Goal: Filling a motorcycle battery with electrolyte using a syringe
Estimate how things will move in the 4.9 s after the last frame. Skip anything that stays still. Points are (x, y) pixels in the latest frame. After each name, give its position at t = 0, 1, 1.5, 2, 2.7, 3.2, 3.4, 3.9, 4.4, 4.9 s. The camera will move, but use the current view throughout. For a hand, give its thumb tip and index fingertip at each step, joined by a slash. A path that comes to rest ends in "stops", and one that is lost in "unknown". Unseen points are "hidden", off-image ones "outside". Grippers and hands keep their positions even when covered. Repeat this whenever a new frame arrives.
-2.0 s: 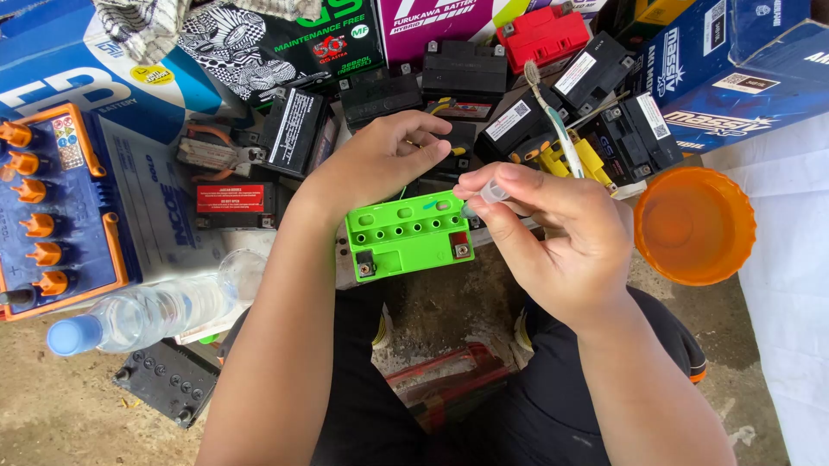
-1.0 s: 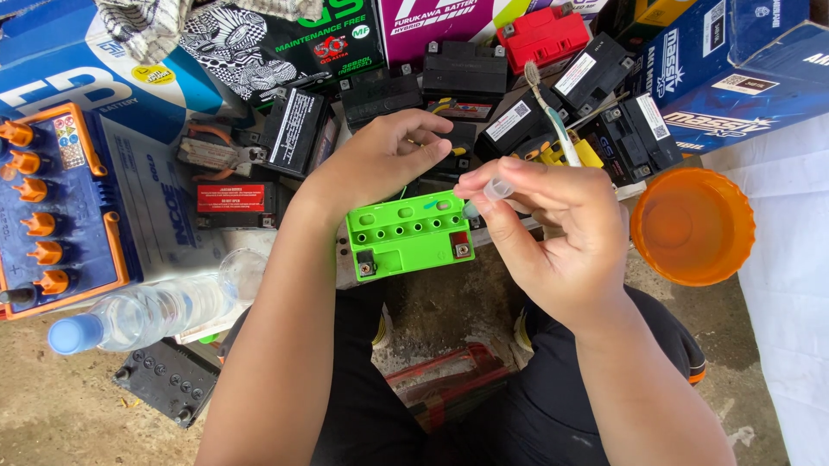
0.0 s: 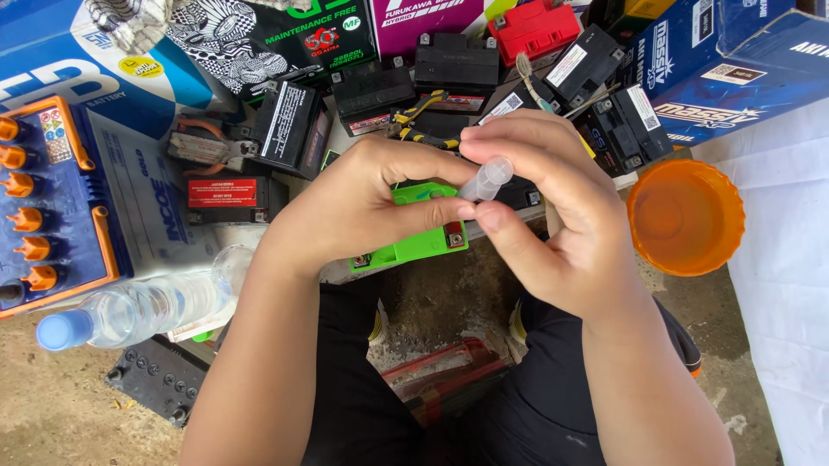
clear plastic syringe: (483, 183) (481, 170) (482, 168) (488, 172) (534, 155) (537, 141) (531, 142) (489, 160) (471, 170) (470, 171)
left hand: (470, 214)/(490, 188) (471, 203)/(485, 189) (471, 208)/(490, 188) (478, 214)/(490, 184) (396, 104)/(425, 99) (402, 106)/(432, 106) (403, 108)/(433, 108) (409, 112)/(436, 108) stops
right hand: (483, 201)/(469, 150) (481, 155)/(479, 147) (485, 149)/(487, 141) (474, 184)/(460, 142) (533, 166)/(600, 91) (535, 147)/(611, 66) (530, 151)/(593, 80) (487, 175)/(524, 106) (464, 188)/(492, 124) (467, 185)/(491, 130)

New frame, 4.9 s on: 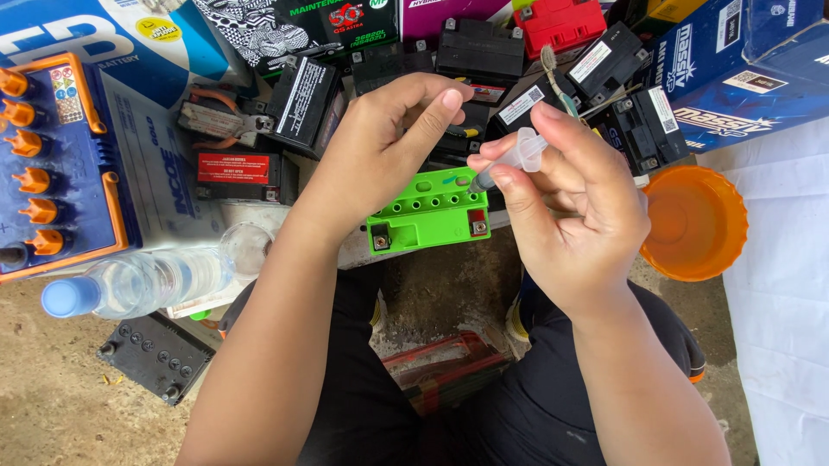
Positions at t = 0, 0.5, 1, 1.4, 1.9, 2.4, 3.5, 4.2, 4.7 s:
clear plastic syringe: (513, 158) (510, 159) (509, 160) (508, 163) (625, 235) (815, 291) (737, 289) (688, 276) (691, 275)
left hand: (456, 98)/(475, 97) (454, 98)/(473, 100) (454, 100)/(472, 99) (455, 100)/(473, 99) (444, 80)/(462, 52) (764, 390)/(772, 372) (739, 278)/(725, 293) (689, 268)/(686, 283) (689, 266)/(688, 278)
right hand: (506, 172)/(542, 116) (506, 172)/(531, 122) (506, 169)/(527, 124) (502, 177)/(523, 131) (615, 246)/(672, 231) (786, 299)/(811, 330) (726, 309)/(733, 302) (693, 283)/(683, 275) (700, 282)/(693, 276)

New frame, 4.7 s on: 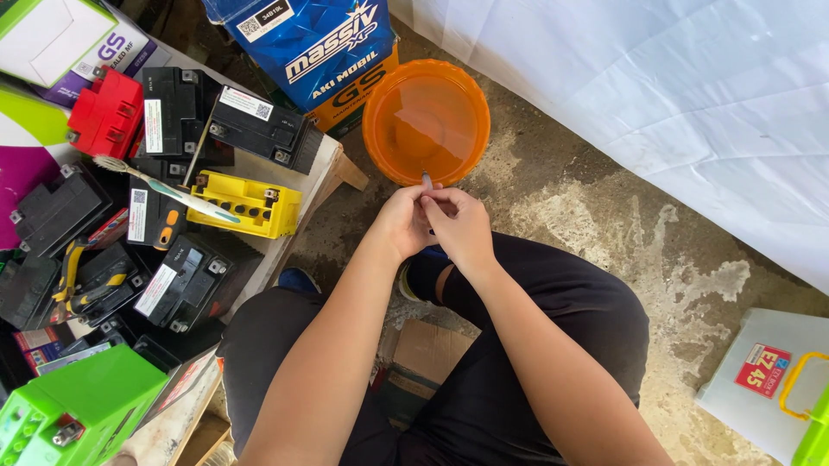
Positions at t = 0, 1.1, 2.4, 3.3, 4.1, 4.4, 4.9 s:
right hand: (425, 199)/(424, 193) (436, 207)/(424, 204) (435, 219)/(424, 217) stops

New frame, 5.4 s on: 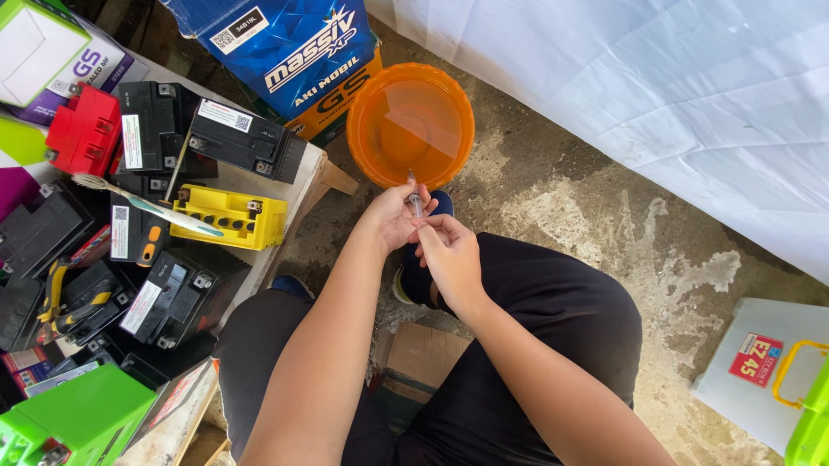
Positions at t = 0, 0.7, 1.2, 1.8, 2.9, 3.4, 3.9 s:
right hand: (418, 228)/(410, 226) (404, 232)/(401, 229) (404, 241)/(398, 229) (414, 225)/(407, 223) (412, 227)/(407, 224) (412, 229)/(407, 226) (403, 244)/(403, 230)

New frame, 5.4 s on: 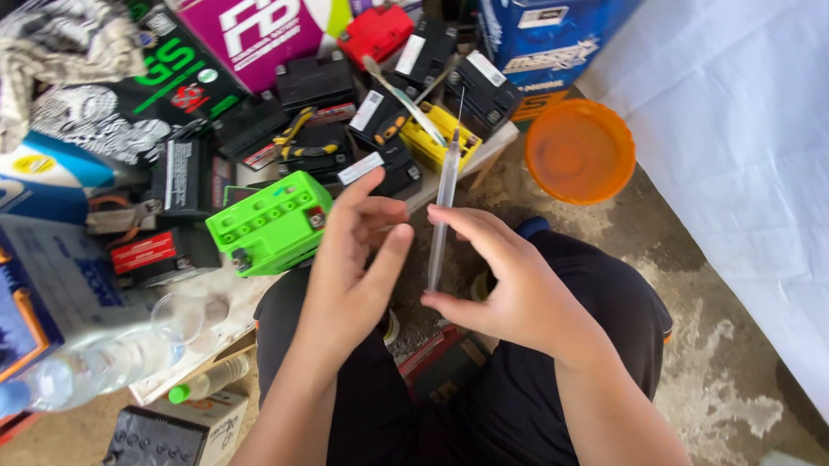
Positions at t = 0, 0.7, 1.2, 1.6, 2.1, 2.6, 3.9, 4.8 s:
clear plastic syringe: (443, 210) (367, 235) (341, 240) (323, 242) (302, 244) (281, 243) (307, 228) (292, 201)
left hand: (403, 231)/(381, 174) (167, 130)/(170, 119) (181, 140)/(214, 126) (194, 150)/(259, 141) (193, 149)/(275, 149) (193, 151)/(270, 144) stops
right hand: (425, 302)/(427, 212) (434, 277)/(360, 209) (391, 271)/(345, 223) (356, 272)/(336, 229) (301, 274)/(321, 229) (269, 274)/(307, 222) (327, 242)/(323, 215) (320, 185)/(303, 186)

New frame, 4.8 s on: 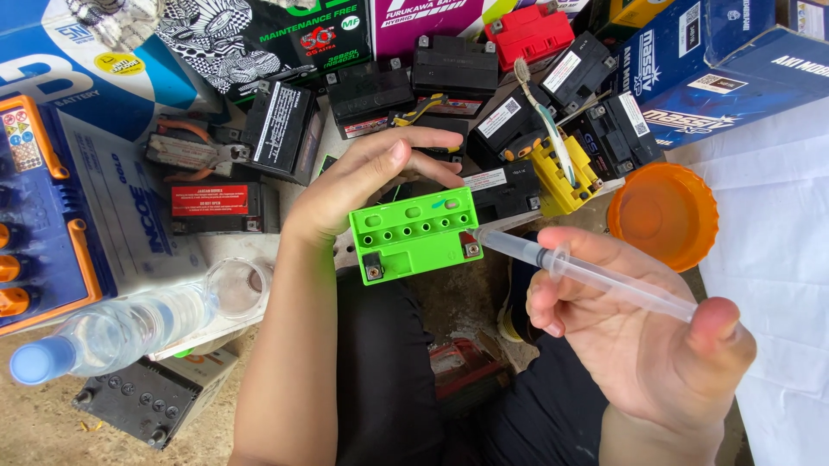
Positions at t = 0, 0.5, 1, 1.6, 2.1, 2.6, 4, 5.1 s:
clear plastic syringe: (573, 268) (576, 257) (583, 248) (584, 234) (583, 233) (580, 234) (574, 235) (564, 235)
right hand: (726, 308)/(549, 237) (731, 280)/(553, 230) (736, 257)/(561, 226) (731, 226)/(563, 212) (731, 227)/(564, 214) (717, 230)/(562, 215) (686, 230)/(567, 214) (662, 232)/(566, 217)

